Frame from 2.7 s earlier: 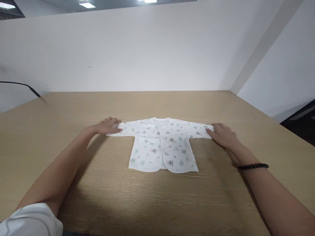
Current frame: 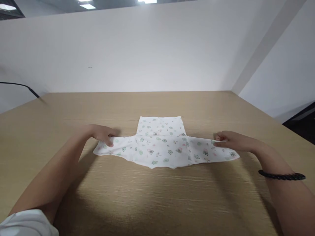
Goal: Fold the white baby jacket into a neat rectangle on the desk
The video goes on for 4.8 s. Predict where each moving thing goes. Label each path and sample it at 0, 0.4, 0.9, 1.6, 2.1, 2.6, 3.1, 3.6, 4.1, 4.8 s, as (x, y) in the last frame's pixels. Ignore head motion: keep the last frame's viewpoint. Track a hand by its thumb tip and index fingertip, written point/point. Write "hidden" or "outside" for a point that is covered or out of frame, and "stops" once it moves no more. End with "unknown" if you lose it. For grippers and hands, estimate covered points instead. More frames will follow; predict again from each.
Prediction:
left hand: (112, 145)/(111, 140) (110, 135)/(110, 131) (127, 125)/(128, 118) (159, 163)/(161, 139) (153, 168)/(162, 139) (153, 157)/(150, 133) (143, 163)/(148, 153) (143, 156)/(146, 157) (139, 174)/(146, 153) (143, 155)/(150, 142)
right hand: (213, 144)/(223, 145) (219, 129)/(216, 125) (183, 145)/(180, 145) (168, 152)/(166, 144) (171, 158)/(168, 155) (166, 157)/(161, 143) (185, 169)/(180, 159) (183, 157)/(185, 161) (190, 148)/(181, 148) (189, 151)/(178, 142)

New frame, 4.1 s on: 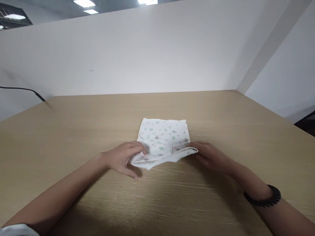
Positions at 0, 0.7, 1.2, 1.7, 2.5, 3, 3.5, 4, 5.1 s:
white patterned baby jacket: (164, 144) (167, 147) (166, 143) (166, 142) (168, 140) (169, 138) (169, 137) (168, 136) (165, 136)
left hand: (140, 181)/(147, 158) (144, 159)/(151, 146) (143, 145)/(145, 148) (147, 141)/(148, 134) (149, 130)/(149, 128) (149, 129)/(147, 131) (148, 131)/(144, 131) (147, 126)/(143, 127) (156, 146)/(153, 130)
right hand: (193, 154)/(183, 153) (192, 156)/(180, 146) (193, 152)/(190, 157) (191, 140)/(193, 144) (188, 130)/(190, 132) (188, 126)/(188, 127) (190, 125)/(188, 122) (188, 126)/(188, 127) (169, 143)/(181, 128)

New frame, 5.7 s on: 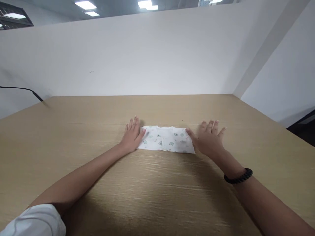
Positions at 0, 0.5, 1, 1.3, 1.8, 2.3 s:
left hand: (145, 130)/(139, 119) (161, 161)/(160, 139) (141, 145)/(138, 146) (141, 144)/(138, 143) (138, 143)/(135, 139) (151, 169)/(157, 146)
right hand: (187, 130)/(205, 123) (170, 146)/(170, 134) (190, 149)/(192, 149) (187, 147)/(191, 142) (189, 148)/(192, 148) (180, 160)/(178, 143)

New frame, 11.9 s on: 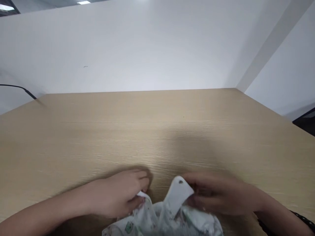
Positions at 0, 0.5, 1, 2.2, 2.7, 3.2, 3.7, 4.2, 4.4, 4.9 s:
white patterned baby jacket: (165, 215) (159, 192) (153, 193) hidden (160, 175) (169, 169) stops
left hand: (147, 198)/(143, 196) (147, 224)/(151, 204) (132, 172)/(131, 169) unknown

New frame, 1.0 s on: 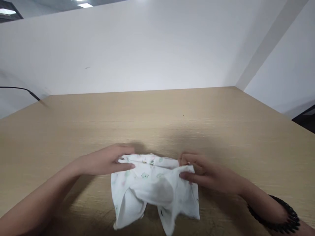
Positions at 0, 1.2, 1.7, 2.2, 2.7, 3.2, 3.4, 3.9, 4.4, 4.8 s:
white patterned baby jacket: (155, 186) hidden (161, 171) (170, 165) stops

